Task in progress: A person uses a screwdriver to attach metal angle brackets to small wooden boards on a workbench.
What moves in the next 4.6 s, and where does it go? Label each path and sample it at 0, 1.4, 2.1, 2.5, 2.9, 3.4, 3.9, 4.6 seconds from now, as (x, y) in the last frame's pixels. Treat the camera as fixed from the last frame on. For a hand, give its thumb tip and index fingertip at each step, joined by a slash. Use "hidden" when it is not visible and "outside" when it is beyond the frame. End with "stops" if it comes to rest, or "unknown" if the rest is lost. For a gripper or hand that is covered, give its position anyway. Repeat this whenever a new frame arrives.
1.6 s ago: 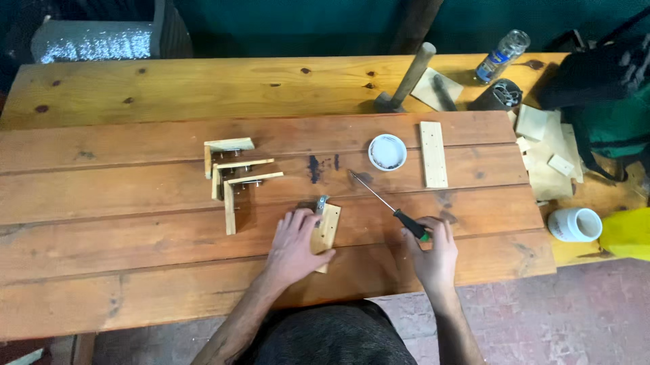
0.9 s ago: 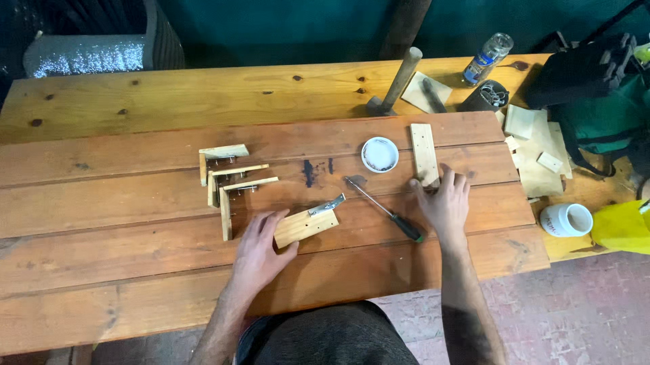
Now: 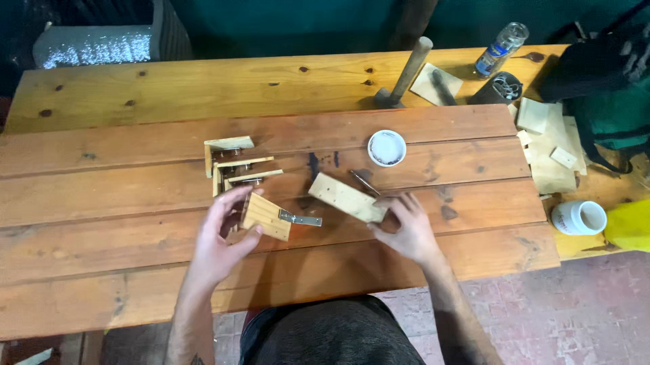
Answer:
wooden board with metal angle bracket: (267, 217) (248, 207) (270, 202) (273, 210) (284, 196) (308, 178) stops
pale wooden board with drilled holes: (347, 199) (319, 214) (303, 222) (303, 224) (308, 227) (308, 232) stops
left hand: (266, 233)/(251, 188) (245, 217)/(232, 178) (270, 215)/(275, 179) (278, 223)/(263, 177) (291, 220)/(285, 219) (296, 215)/(291, 198) (302, 224)/(314, 209) (297, 228)/(314, 212)
right hand: (372, 224)/(376, 207) (317, 242)/(321, 237) (328, 242)/(315, 228) (328, 243)/(307, 223) (321, 250)/(310, 223) (315, 242)/(312, 220) stops

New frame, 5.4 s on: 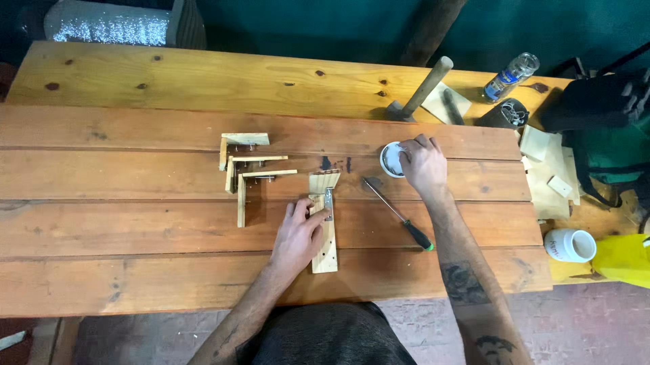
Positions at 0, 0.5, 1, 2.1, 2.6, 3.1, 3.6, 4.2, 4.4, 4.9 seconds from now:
screwdriver with black and green handle: (402, 219) (402, 219) (402, 219) (402, 219) (402, 219) (402, 219) (401, 218) (405, 192) (369, 193) (357, 191)
left hand: (316, 229)/(328, 215) (317, 227)/(328, 215) (317, 227)/(328, 216) (329, 215)/(322, 216) (323, 207)/(324, 200) stops
right hand: (404, 155)/(401, 147) (402, 154)/(399, 151) (396, 154)/(397, 153) (330, 201)/(328, 207) (331, 216)/(328, 202) (331, 216)/(326, 201) (405, 239)/(408, 220) (420, 196)/(436, 174) (384, 200)/(397, 175) (372, 196)/(377, 175)

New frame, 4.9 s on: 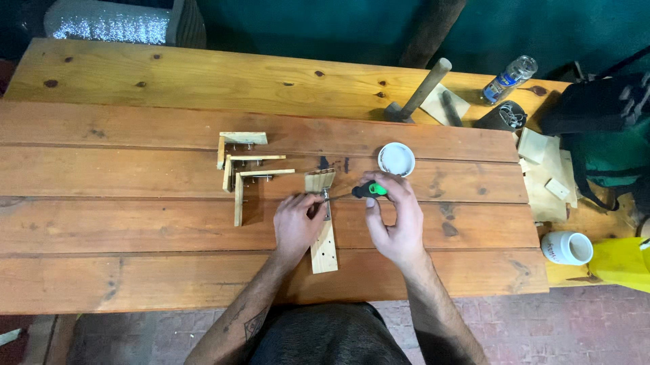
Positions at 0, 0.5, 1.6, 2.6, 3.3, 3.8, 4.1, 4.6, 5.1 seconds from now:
screwdriver with black and green handle: (356, 193) (348, 190) (351, 187) (338, 189) (343, 185) (338, 190) stops
right hand: (371, 198)/(377, 177) (350, 193)/(359, 174) (349, 182)/(368, 173) (340, 198)/(345, 184) (344, 191)/(346, 172) (346, 195)/(337, 179) (347, 195)/(337, 180) (338, 198)/(335, 182) (336, 195)/(334, 175)

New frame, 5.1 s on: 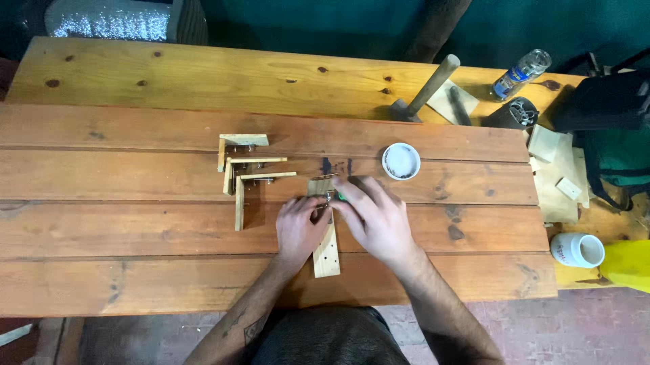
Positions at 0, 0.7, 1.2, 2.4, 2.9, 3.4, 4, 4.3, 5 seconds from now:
screwdriver with black and green handle: (336, 198) (337, 190) (348, 195) (354, 190) (350, 193) (361, 201) (391, 215) stops
right hand: (337, 203)/(335, 183) (327, 199)/(340, 182) (347, 194)/(332, 170) (343, 196)/(354, 176) (351, 202)/(341, 187) (365, 206)/(362, 192) (393, 231)/(403, 224) (410, 206)/(410, 200) (407, 166)/(405, 163)

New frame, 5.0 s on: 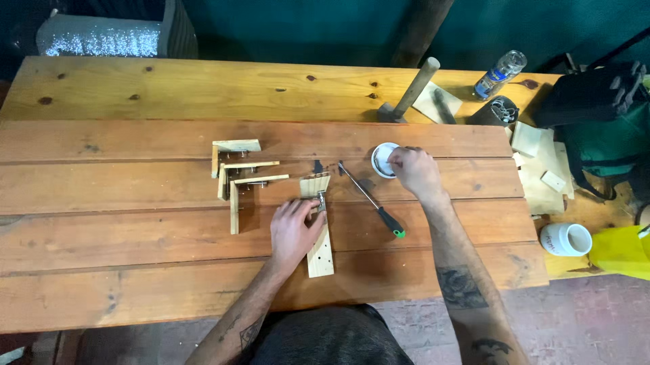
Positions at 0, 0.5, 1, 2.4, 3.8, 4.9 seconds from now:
screwdriver with black and green handle: (377, 207) (377, 207) (377, 207) (389, 199) (334, 215) (332, 207)
left hand: (323, 213)/(319, 205) (319, 211)/(319, 206) (317, 211)/(319, 206) (322, 223)/(320, 220) stops
right hand: (394, 165)/(392, 162) (355, 189)/(352, 183) (326, 221)/(322, 217) (399, 218)/(403, 203) (346, 223)/(332, 197) (338, 211)/(331, 195)

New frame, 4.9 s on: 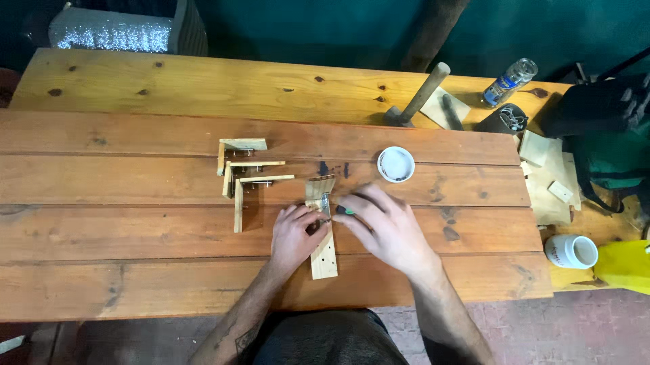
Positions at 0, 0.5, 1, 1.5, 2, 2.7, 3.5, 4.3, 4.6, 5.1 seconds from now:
screwdriver with black and green handle: (340, 211) (334, 223) (333, 218) (331, 220) (333, 222) (328, 218) hidden (339, 216) (336, 221) (343, 213)
right hand: (344, 214)/(338, 198) (331, 228)/(327, 219) (336, 228)/(323, 212) (328, 229)/(325, 219) (335, 226)/(325, 214) (319, 233)/(317, 223) (329, 235)/(311, 225) (337, 222)/(327, 205) (333, 229)/(323, 212) (339, 220)/(335, 197)

